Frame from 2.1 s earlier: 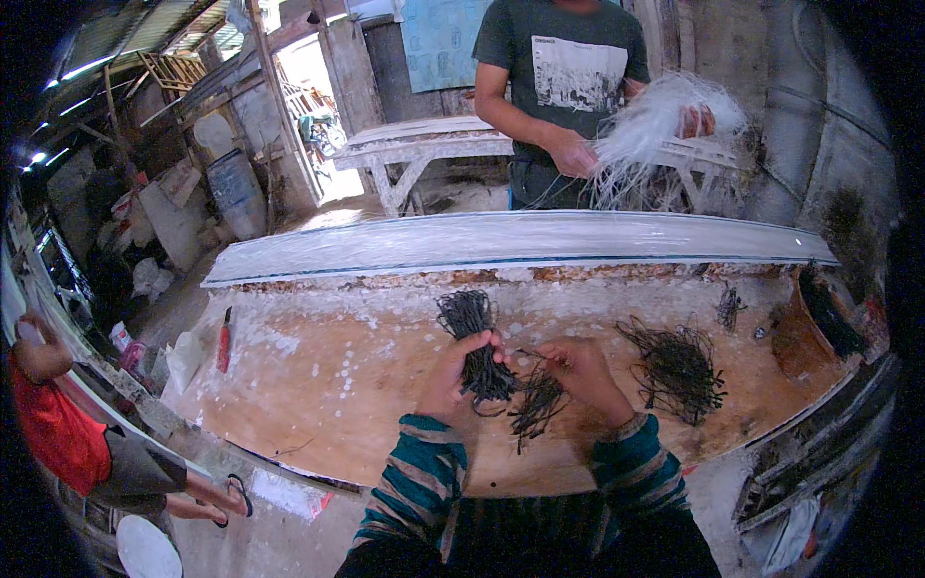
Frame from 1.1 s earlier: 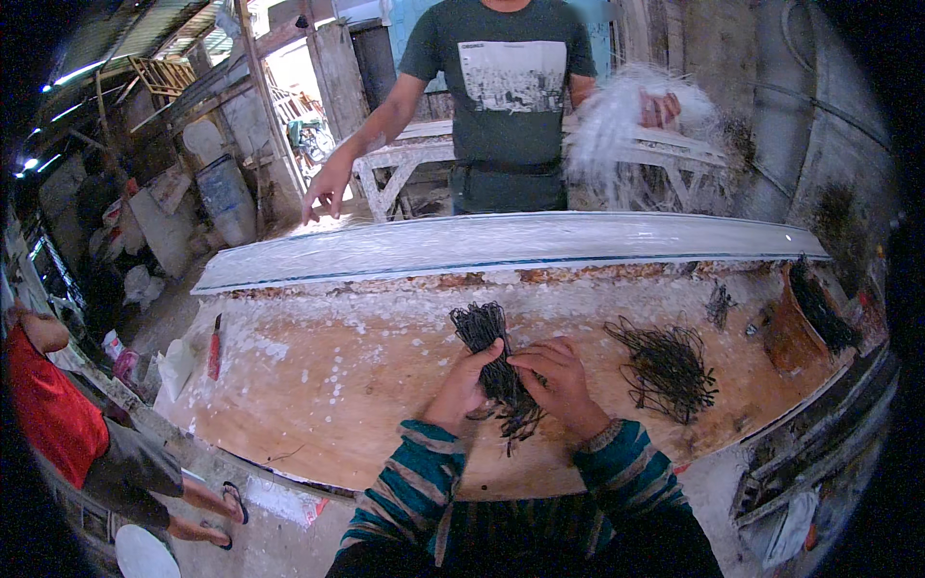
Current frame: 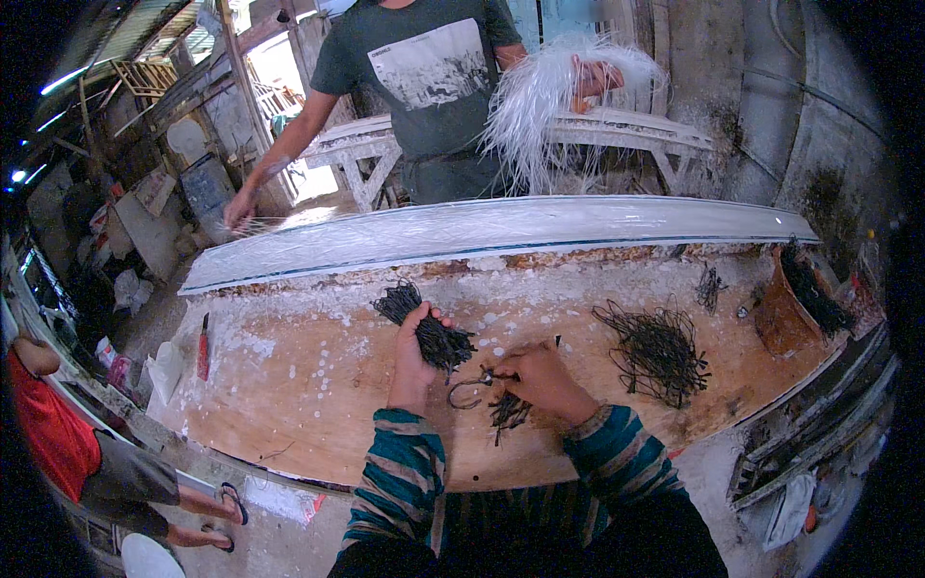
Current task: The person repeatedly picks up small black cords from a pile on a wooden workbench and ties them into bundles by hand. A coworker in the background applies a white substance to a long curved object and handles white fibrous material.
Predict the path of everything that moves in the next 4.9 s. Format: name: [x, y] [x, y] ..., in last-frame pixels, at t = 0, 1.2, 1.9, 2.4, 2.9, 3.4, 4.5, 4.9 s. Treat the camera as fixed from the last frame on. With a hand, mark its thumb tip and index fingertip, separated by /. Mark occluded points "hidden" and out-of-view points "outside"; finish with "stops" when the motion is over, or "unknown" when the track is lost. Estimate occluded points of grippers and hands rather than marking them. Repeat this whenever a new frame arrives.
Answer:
bundle of black cord loops: [425, 327] [476, 348] [440, 331] [425, 325] [437, 330] [438, 330] [495, 368] [449, 338]
black cord loop: [500, 376] [489, 341] hidden hidden hidden hidden hidden hidden
left hand: [422, 305]/[427, 308] [478, 327]/[492, 330] [440, 309]/[443, 312] [424, 306]/[427, 306] [444, 313]/[447, 309] [442, 312]/[446, 309] [514, 364]/[519, 347] [457, 324]/[461, 320]
right hand: [504, 384]/[500, 376] [506, 360]/[500, 360] [534, 336]/[530, 327] [538, 350]/[534, 340] [544, 321]/[542, 315] [540, 328]/[536, 322] [533, 339]/[521, 327] [535, 337]/[538, 323]

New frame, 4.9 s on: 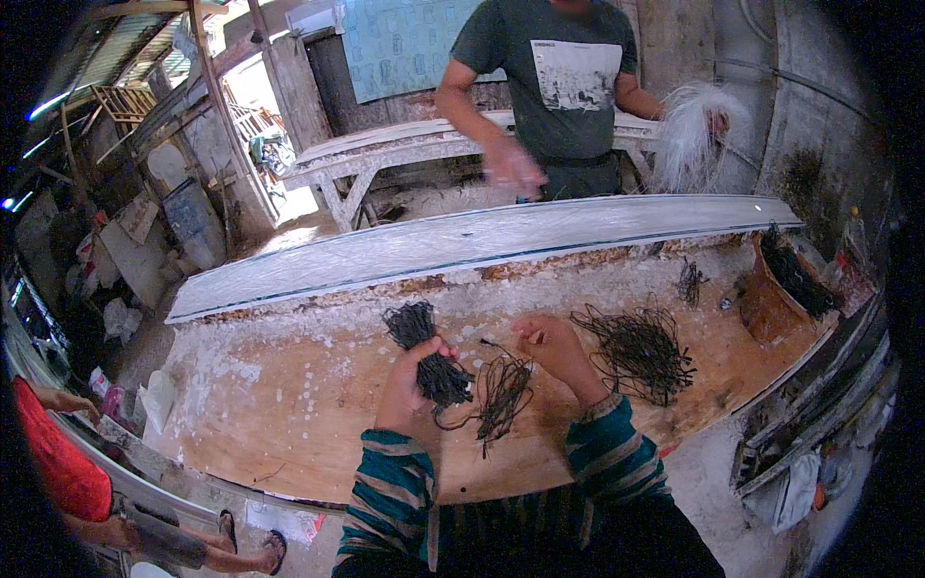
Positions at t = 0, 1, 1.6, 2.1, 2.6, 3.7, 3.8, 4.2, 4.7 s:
bundle of black cord loops: [428, 354] [430, 354] [478, 375] [443, 356] [405, 344] [453, 358] [452, 359] [454, 357] [435, 351]
black cord loop: hidden hidden hidden hidden [471, 387] [470, 356] hidden hidden hidden
left hand: [434, 340]/[438, 335] [439, 337]/[443, 333] [499, 374]/[499, 364] [456, 348]/[456, 340] [406, 328]/[407, 318] [455, 339]/[464, 336] [453, 340]/[462, 335] [468, 348]/[471, 346] [442, 337]/[443, 340]
right hand: [513, 347]/[517, 333] [515, 337]/[512, 344] [499, 346]/[499, 359] [498, 343]/[494, 342] [484, 389]/[472, 375] [487, 367]/[484, 367] [482, 372]/[479, 370] [480, 377]/[474, 370] [477, 377]/[481, 370]

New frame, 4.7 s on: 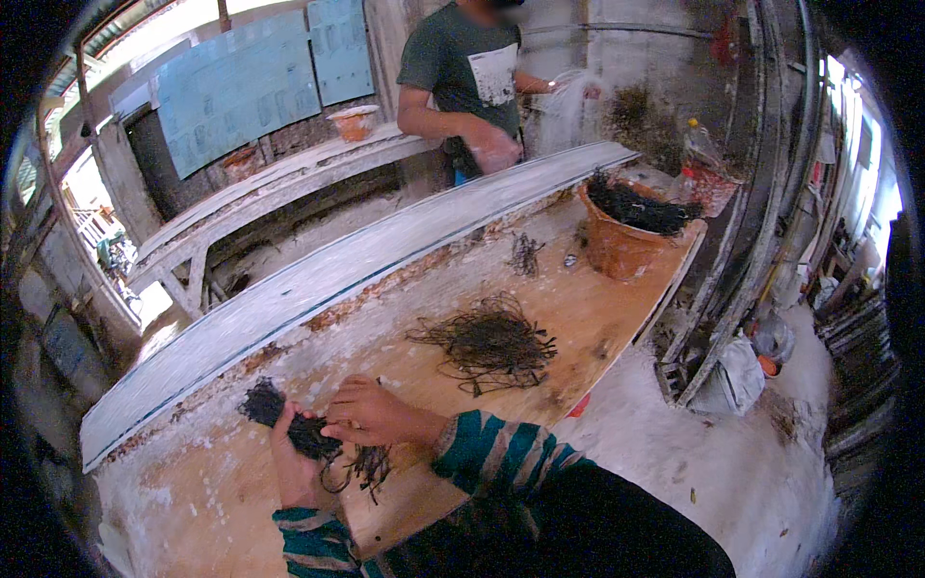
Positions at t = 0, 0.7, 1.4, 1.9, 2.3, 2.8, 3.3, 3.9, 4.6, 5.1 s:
black cord loop: hidden hidden hidden [346, 400] [314, 362] [320, 414] hidden hidden hidden hidden
left hand: [290, 405]/[293, 407] [270, 405]/[269, 401] [270, 405]/[269, 395] [273, 404]/[272, 394] [280, 409]/[277, 392] [300, 403]/[304, 397] [289, 402]/[289, 398] [269, 403]/[271, 387] [289, 401]/[290, 389] [289, 403]/[291, 392]
right hand: [334, 432]/[335, 424] [357, 451]/[351, 443] [365, 460]/[360, 453] [336, 385]/[336, 374] [336, 392]/[331, 380] [338, 426]/[334, 420] [342, 407]/[342, 397] [363, 412]/[354, 412] [367, 407]/[358, 404] [361, 384]/[353, 381]

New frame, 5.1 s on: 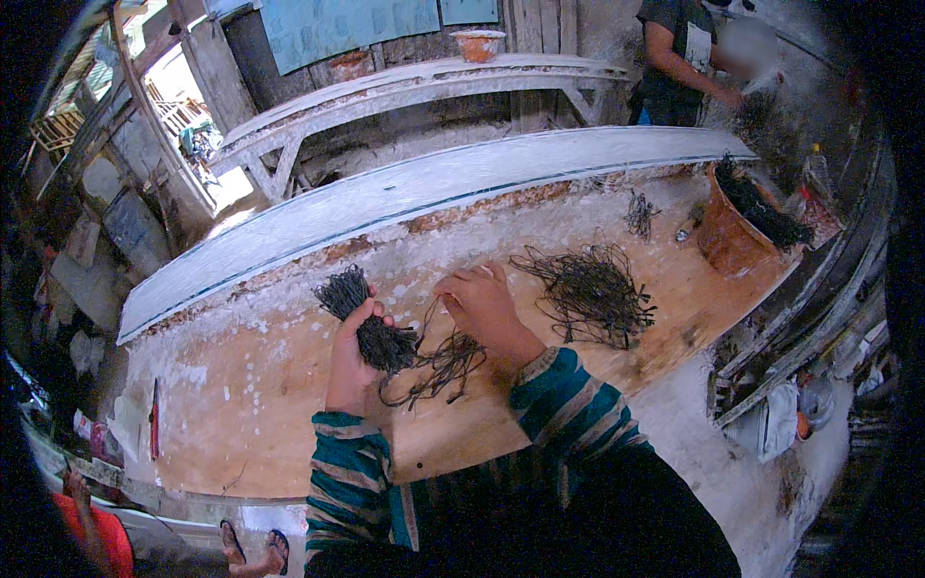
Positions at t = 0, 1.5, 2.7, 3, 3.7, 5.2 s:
bundle of black cord loops: [367, 319] [410, 332] [341, 316] [346, 317] [398, 329] [397, 319]
black cord loop: hidden hidden [424, 328] [426, 311] [419, 298] hidden
left hand: [370, 301]/[374, 289] [426, 329]/[425, 306] [343, 304]/[340, 284] [348, 305]/[344, 285] [404, 315]/[416, 305] [406, 311]/[411, 303]
right hand: [451, 297]/[444, 293] [422, 322]/[421, 316] [441, 335]/[434, 323] [439, 320]/[430, 309] [432, 328]/[422, 328] [430, 318]/[416, 308]

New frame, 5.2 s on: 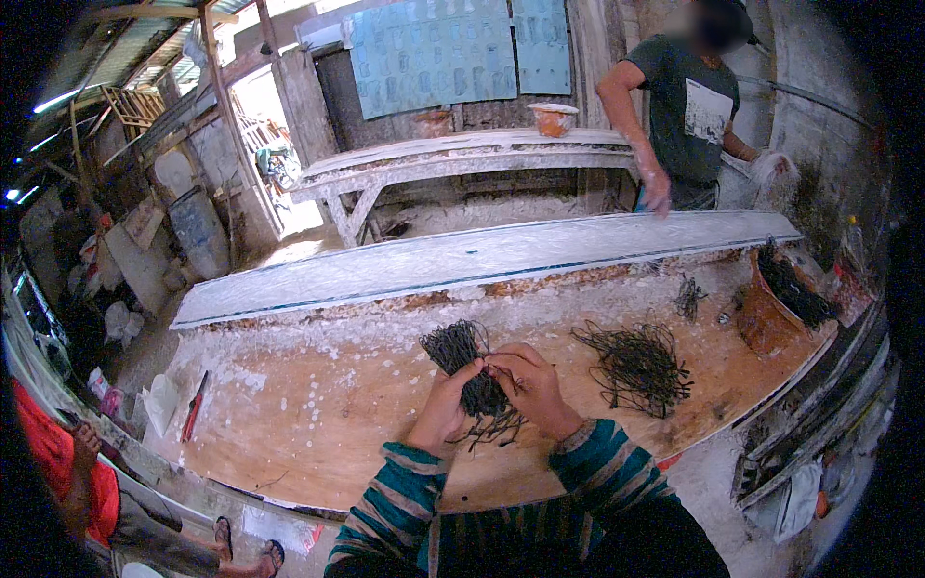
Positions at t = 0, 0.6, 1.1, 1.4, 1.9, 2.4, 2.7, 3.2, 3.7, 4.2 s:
bundle of black cord loops: [468, 368] [456, 365] [396, 352] [412, 356] [423, 359] [429, 361] [458, 372] [456, 370] [448, 368] [415, 357]
black cord loop: hidden hidden hidden hidden [472, 407] [490, 362] [502, 366] [472, 367] hidden hidden
left hand: [477, 362]/[482, 356] [461, 356]/[467, 351] [390, 336]/[390, 321] [411, 337]/[413, 323] [426, 340]/[428, 327] [433, 342]/[438, 331] [463, 354]/[471, 354] [457, 350]/[474, 353] [458, 354]/[460, 352] [416, 339]/[416, 336]
right hand: [499, 371]/[490, 360] [501, 378]/[476, 366] [497, 405]/[491, 394] [497, 387]/[493, 378] [497, 399]/[490, 394] [506, 360]/[503, 357] [506, 364]/[501, 358] [491, 384]/[483, 379] [498, 370]/[492, 362] [513, 418]/[506, 410]

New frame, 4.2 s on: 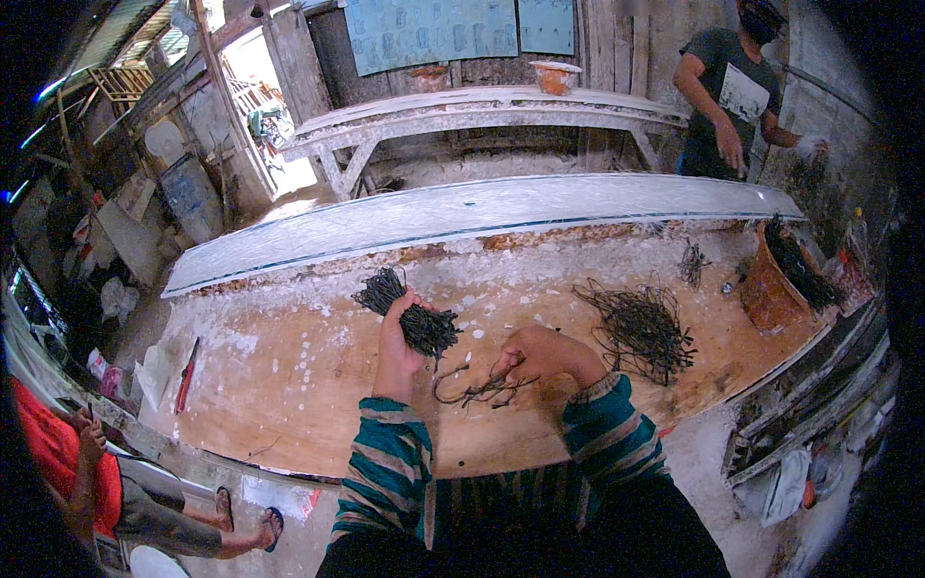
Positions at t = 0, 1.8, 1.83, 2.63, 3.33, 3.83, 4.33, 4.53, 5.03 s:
bundle of black cord loops: [409, 314] [480, 355] [480, 356] [418, 320] [453, 335] [463, 335] [450, 330] [418, 316] [416, 316]
black cord loop: hidden hidden hidden [481, 356] [488, 321] [479, 328] hidden hidden hidden
left hand: [410, 294]/[410, 292] [498, 350]/[502, 340] [497, 350]/[501, 340] [424, 302]/[427, 296] [462, 317]/[466, 318] [472, 321]/[481, 323] [459, 315]/[464, 314] [421, 300]/[423, 303] [417, 298]/[421, 303]
right hand: [511, 379]/[503, 370] [508, 319]/[502, 310] [508, 319]/[502, 310] [507, 353]/[506, 347] [506, 317]/[500, 307] [492, 343]/[482, 336] [495, 337]/[487, 330] [497, 354]/[493, 346] [498, 360]/[492, 349]

